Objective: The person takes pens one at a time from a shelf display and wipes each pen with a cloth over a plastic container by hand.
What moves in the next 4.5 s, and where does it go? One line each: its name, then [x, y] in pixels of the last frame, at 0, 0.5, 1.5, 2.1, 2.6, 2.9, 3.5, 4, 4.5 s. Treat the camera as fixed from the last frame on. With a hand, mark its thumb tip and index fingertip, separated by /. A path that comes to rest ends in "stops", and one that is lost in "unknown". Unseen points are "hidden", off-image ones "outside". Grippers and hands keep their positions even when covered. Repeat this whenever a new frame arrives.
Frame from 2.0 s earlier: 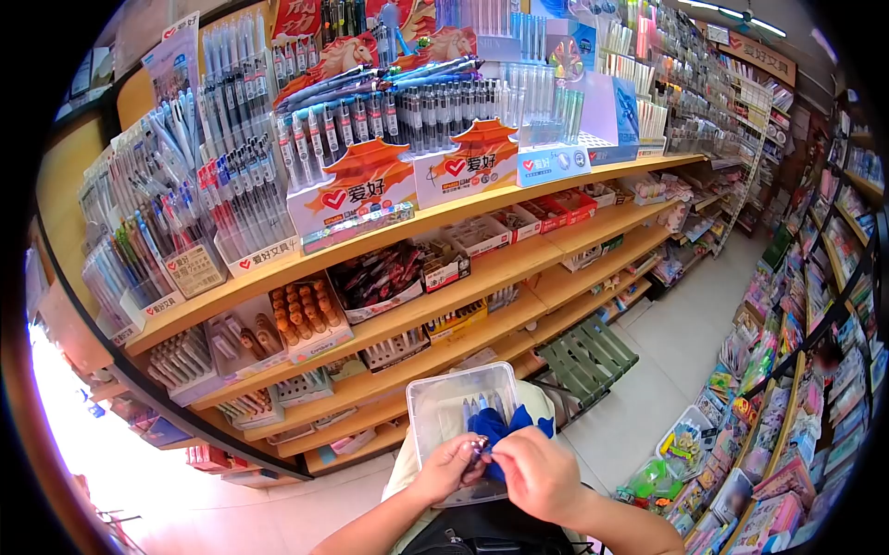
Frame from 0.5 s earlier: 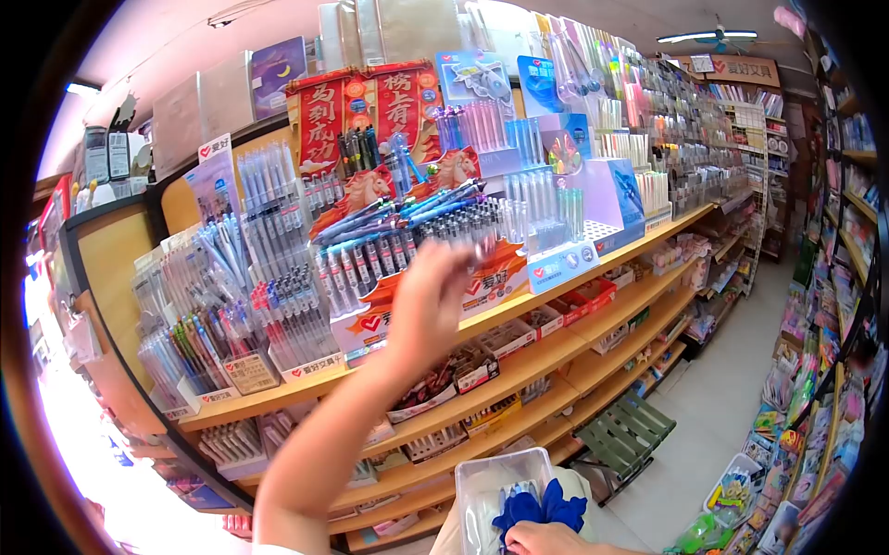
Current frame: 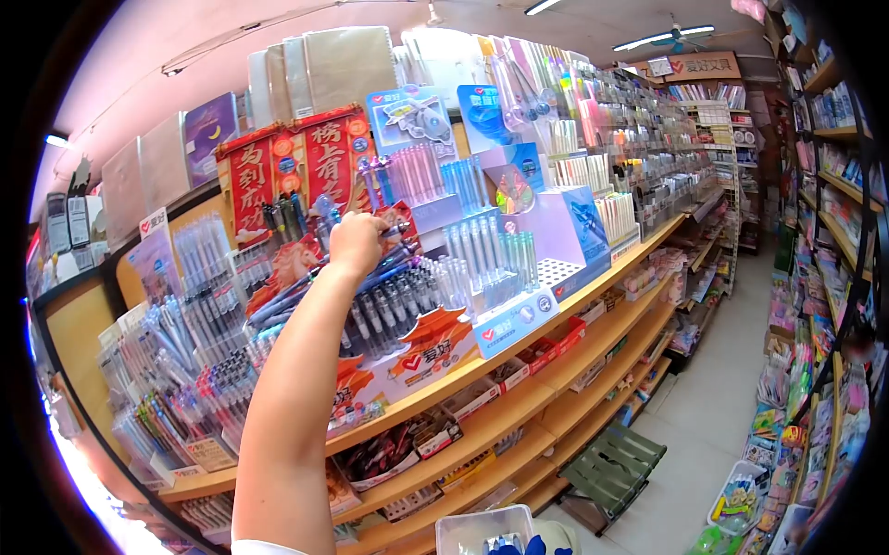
light blue pen with purple ornament top: [381, 252] [372, 193] [365, 193] stops
light blue pen with purple ornament top: [490, 547] [490, 547] [479, 554] [476, 521] outside outside outside stops

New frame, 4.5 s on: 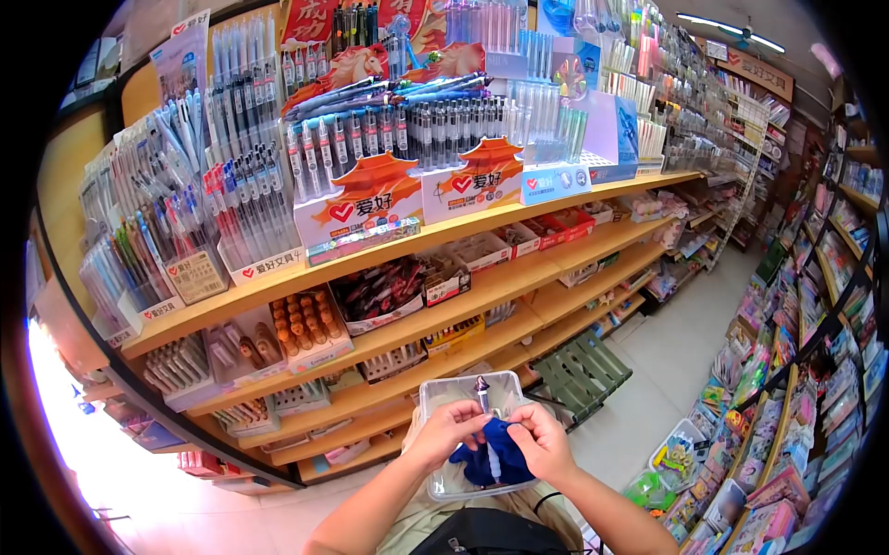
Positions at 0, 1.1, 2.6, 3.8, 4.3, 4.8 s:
light blue pen with purple ornament top: [489, 430] [460, 406] [468, 424] stops
left hand: [488, 414]/[489, 420] [454, 393]/[463, 398] [473, 406]/[469, 411] [478, 419]/[482, 414] [470, 409]/[468, 408] [473, 417]/[476, 418]
right hand: [509, 432]/[510, 427] [504, 457]/[503, 451] [501, 478]/[501, 470] [507, 455]/[507, 449] [547, 424]/[549, 422] [503, 458]/[502, 452]

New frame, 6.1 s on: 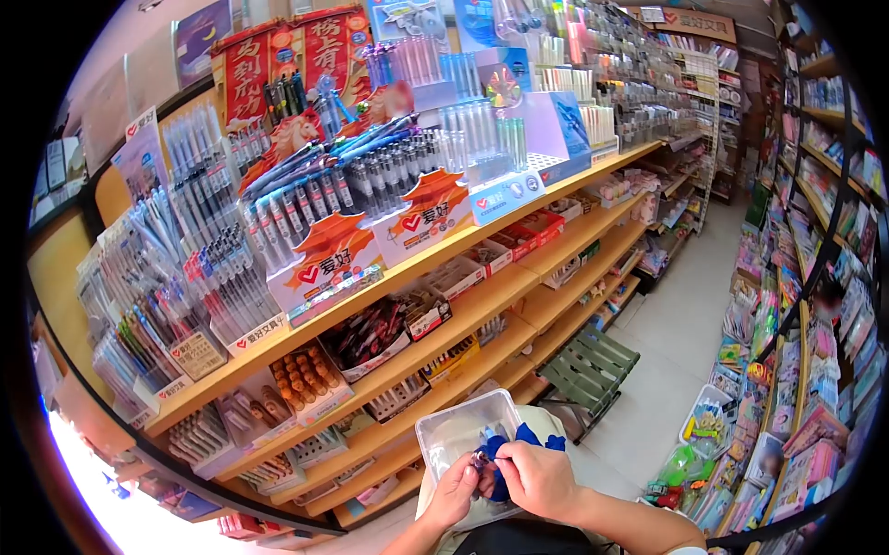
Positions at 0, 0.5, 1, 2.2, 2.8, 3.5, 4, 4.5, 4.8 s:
left hand: [468, 469]/[492, 469] [481, 475]/[494, 474] [485, 473]/[493, 472] [483, 474]/[494, 470] [474, 478]/[488, 480] [470, 473]/[480, 474] [472, 477]/[488, 476] [477, 474]/[489, 473] [482, 471]/[491, 468]
right hand: [500, 462]/[505, 456] [507, 475]/[506, 469] [508, 476]/[509, 472] [504, 482]/[504, 475] [513, 474]/[503, 462] [514, 464]/[514, 457] [506, 479]/[501, 471] [508, 483]/[505, 475] [510, 477]/[511, 472]

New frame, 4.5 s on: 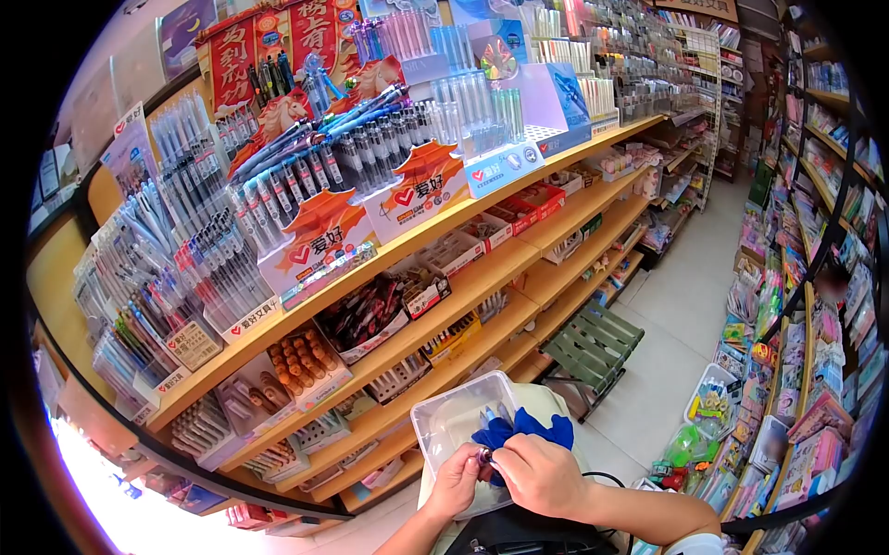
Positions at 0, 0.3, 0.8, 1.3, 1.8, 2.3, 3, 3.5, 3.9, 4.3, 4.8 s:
right hand: [509, 468]/[505, 460] [511, 462]/[511, 457] [517, 447]/[520, 439] [510, 462]/[502, 451] [514, 458]/[507, 448] [508, 466]/[504, 453] [501, 461]/[503, 453] [511, 464]/[511, 456] [511, 465]/[514, 461] stops

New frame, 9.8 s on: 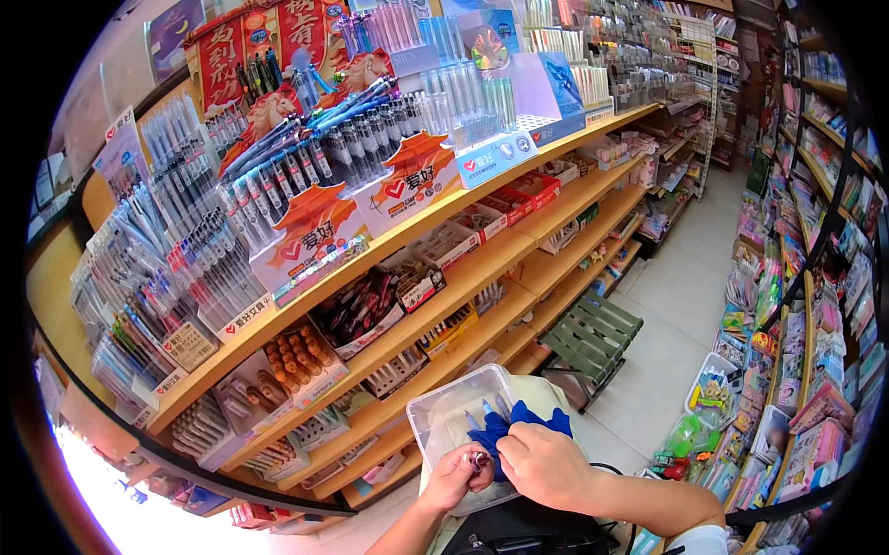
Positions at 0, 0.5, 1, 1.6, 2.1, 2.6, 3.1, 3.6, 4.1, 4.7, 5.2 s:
light blue pen with purple ornament top: [476, 459] [479, 461] [475, 458] [474, 441] stops
left hand: [466, 454]/[486, 466] [467, 453]/[489, 462] [469, 453]/[484, 474] [470, 457]/[495, 465] [478, 457]/[496, 459] [485, 462]/[496, 468] [484, 461]/[493, 472] [473, 459]/[493, 456] [476, 458]/[492, 457] [475, 459]/[491, 457] [483, 461]/[489, 452]

